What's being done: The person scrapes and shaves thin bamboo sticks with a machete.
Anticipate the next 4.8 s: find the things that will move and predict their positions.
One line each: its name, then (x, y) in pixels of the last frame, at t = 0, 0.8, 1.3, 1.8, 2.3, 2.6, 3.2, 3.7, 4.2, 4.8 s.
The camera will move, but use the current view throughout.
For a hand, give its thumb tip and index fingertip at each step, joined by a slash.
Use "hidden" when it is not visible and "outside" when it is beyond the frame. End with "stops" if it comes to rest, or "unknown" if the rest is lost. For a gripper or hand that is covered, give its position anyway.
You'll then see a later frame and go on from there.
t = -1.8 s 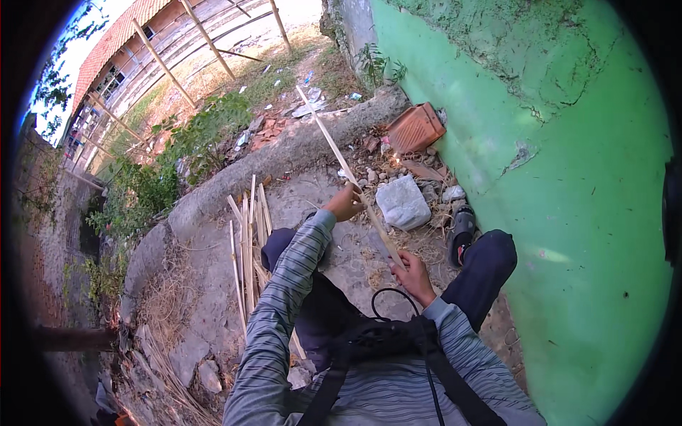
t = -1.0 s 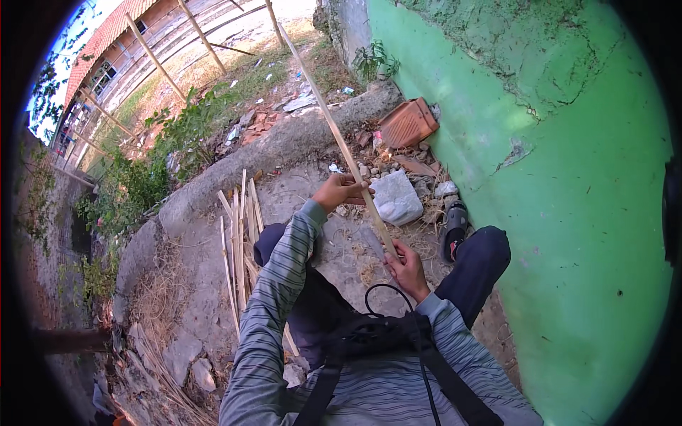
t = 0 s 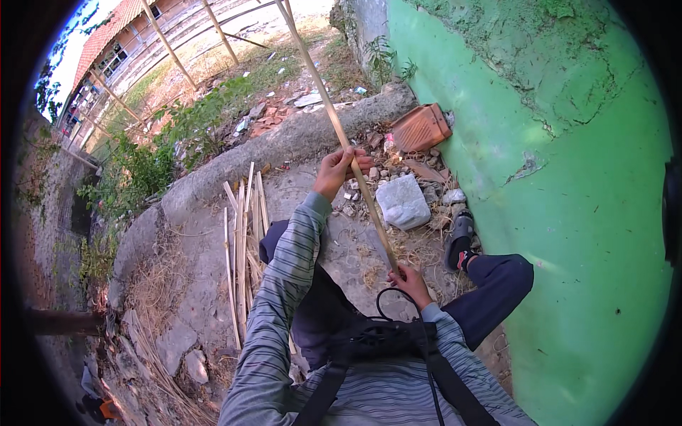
thin bamboo stick: (341, 136) (343, 173) (350, 124) (371, 124) (408, 119) (398, 121) (398, 132) (400, 173) (386, 171) (402, 196)
machete: (383, 252) (401, 283) (402, 275) (384, 261) (381, 260) (380, 259) (396, 213) (424, 186) (408, 179) (348, 224)
left hand: (351, 148)/(363, 154) (332, 135)/(343, 133) (382, 206)/(387, 202) (377, 178)/(390, 181) (390, 186)/(396, 196) (375, 183)/(390, 195) (353, 226)/(355, 224) (358, 252)/(349, 256) (354, 256)/(347, 263) (359, 278)/(354, 286)
right hand: (391, 273)/(390, 270) (404, 311)/(410, 306) (382, 245)/(379, 244) (399, 292)/(403, 285) (396, 294)/(403, 286) (394, 293)/(403, 285) (402, 246)/(407, 252) (444, 234)/(455, 234) (426, 241)/(436, 242) (389, 269)/(405, 259)

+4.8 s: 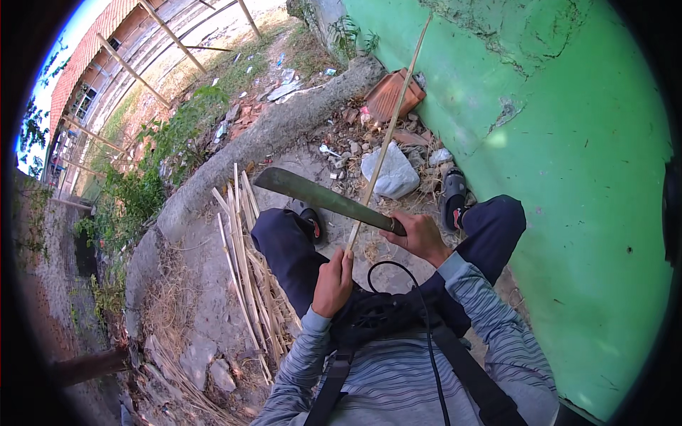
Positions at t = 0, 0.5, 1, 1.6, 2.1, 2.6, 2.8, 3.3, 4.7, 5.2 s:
thin bamboo stick: (378, 162) (369, 164) (370, 166) (365, 184) (365, 182) (365, 181) (362, 188) (363, 174) (355, 177) (354, 183)
machete: (330, 200) (316, 209) (314, 217) (338, 176) (324, 198) (316, 218) (349, 160) (310, 230) (326, 171) (331, 164)
left hand: (350, 253)/(347, 262) (342, 256)/(339, 265) (337, 262)/(334, 270) (338, 270)/(335, 279) (339, 267)/(335, 278) (336, 272)/(334, 282) (336, 277)/(333, 287) (333, 253)/(341, 270) (335, 266)/(330, 269) (333, 274)/(328, 275)
right hand: (380, 238)/(395, 226) (368, 243)/(384, 230) (368, 236)/(384, 224) (378, 223)/(393, 217) (372, 232)/(387, 223) (372, 235)/(386, 225) (383, 207)/(399, 203) (366, 249)/(378, 230) (367, 216)/(386, 210) (373, 203)/(391, 200)

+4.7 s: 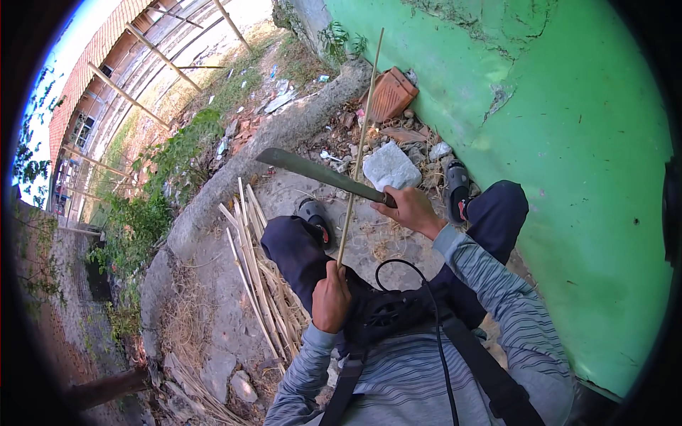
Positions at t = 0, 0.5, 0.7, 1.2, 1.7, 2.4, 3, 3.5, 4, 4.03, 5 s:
thin bamboo stick: (355, 179) (354, 185) (357, 182) (354, 204) (344, 174) (355, 183) (354, 183) (354, 198) (343, 174) (344, 170) (352, 178)
machete: (326, 176) (330, 169) (329, 181) (352, 137) (304, 232) (335, 157) (319, 209) (372, 99) (313, 214) (313, 220) (309, 206)
left hand: (343, 268)/(339, 271) (342, 276)/(338, 277) (344, 278)/(338, 280) (341, 293)/(334, 294) (338, 267)/(333, 269) (342, 273)/(338, 273) (341, 278)/(336, 279) (337, 292)/(336, 295) (343, 254)/(341, 272) (348, 255)/(343, 272) (349, 262)/(345, 274)
right hand: (370, 216)/(389, 208) (375, 203)/(393, 198) (377, 207)/(394, 197) (385, 175)/(403, 176) (360, 246)/(378, 230) (373, 199)/(392, 196) (372, 213)/(391, 204) (398, 133)/(412, 138) (372, 234)/(388, 218) (371, 238)/(388, 221) (366, 232)/(383, 217)

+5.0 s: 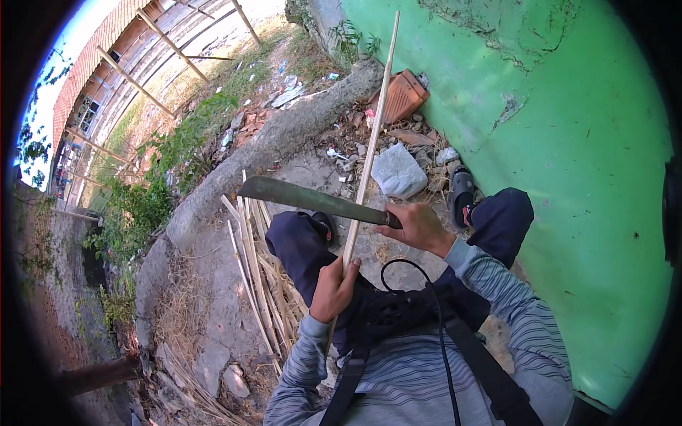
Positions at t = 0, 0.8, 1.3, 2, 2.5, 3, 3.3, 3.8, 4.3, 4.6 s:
machete: (320, 201) (321, 200) (325, 211) (346, 145) (344, 162) (328, 193) (337, 182) (347, 159) (348, 152) (331, 174)
right hand: (376, 230)/(393, 217) (373, 230)/(394, 215) (381, 228)/(402, 217) (384, 191)/(405, 188) (387, 202)/(407, 199) (380, 222)/(399, 211) (381, 221)/(401, 213) (384, 204)/(404, 203) (383, 193)/(404, 194) (378, 210)/(397, 202)

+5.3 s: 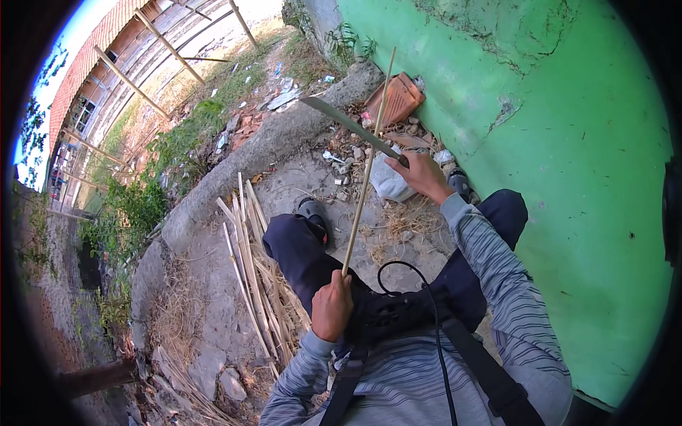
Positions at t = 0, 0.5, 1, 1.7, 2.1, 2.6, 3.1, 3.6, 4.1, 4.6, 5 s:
thin bamboo stick: (362, 192) (355, 177) (352, 173) (357, 179) (358, 186) (359, 187) (362, 187) (376, 180) (374, 165) (363, 178) (381, 178)
machete: (356, 128) (323, 208) (309, 225) (316, 200) (320, 174) (326, 165) (318, 193) (365, 127) (373, 114) (344, 128) (334, 227)
left hand: (348, 277)/(342, 283) (357, 261)/(347, 276) (361, 260)/(342, 274) (367, 270)/(342, 281) (368, 279)/(342, 290) (365, 285)/(338, 294) (363, 292)/(339, 298) (367, 289)/(347, 304) (346, 283)/(340, 284) (363, 253)/(359, 259) (370, 250)/(372, 265)
right hand: (385, 169)/(403, 175) (376, 240)/(393, 230) (368, 250)/(388, 233) (367, 241)/(388, 228) (370, 212)/(391, 208) (372, 204)/(390, 199) (374, 218)/(389, 206) (391, 175)/(402, 187) (366, 189)/(382, 190) (366, 200)/(383, 199) (397, 245)/(402, 231)

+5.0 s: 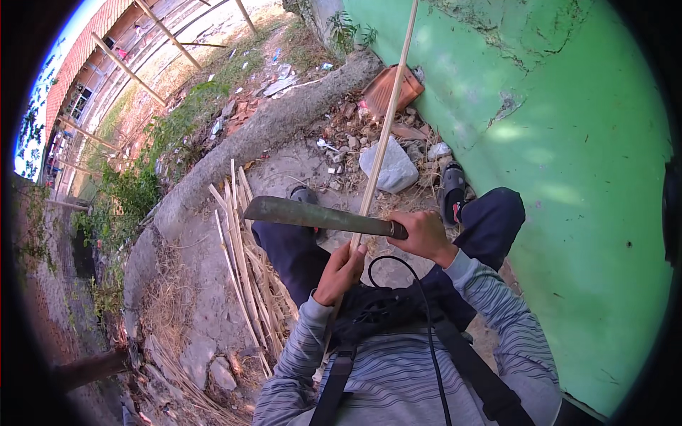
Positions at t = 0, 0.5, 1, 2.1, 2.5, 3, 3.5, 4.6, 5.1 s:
thin bamboo stick: (375, 168) (373, 165) (366, 174) (352, 173) (383, 158) (379, 156) (374, 163) (369, 167) (366, 184)
machete: (325, 217) (322, 208) (340, 141) (313, 196) (310, 203) (308, 217) (314, 207) (324, 167) (332, 162)
left hand: (361, 243)/(363, 259) (355, 252)/(354, 271) (343, 267)/(344, 286) (334, 262)/(335, 272) (343, 244)/(346, 258) (346, 244)/(347, 258) (347, 247)/(345, 260) (343, 254)/(346, 270) (332, 274)/(333, 290)
right hand: (389, 239)/(395, 224) (388, 218)/(393, 209) (393, 191)/(400, 185) (377, 215)/(382, 206) (374, 225)/(382, 220) (377, 229)/(382, 219) (381, 228)/(386, 222) (383, 208)/(386, 198) (393, 196)/(398, 186)

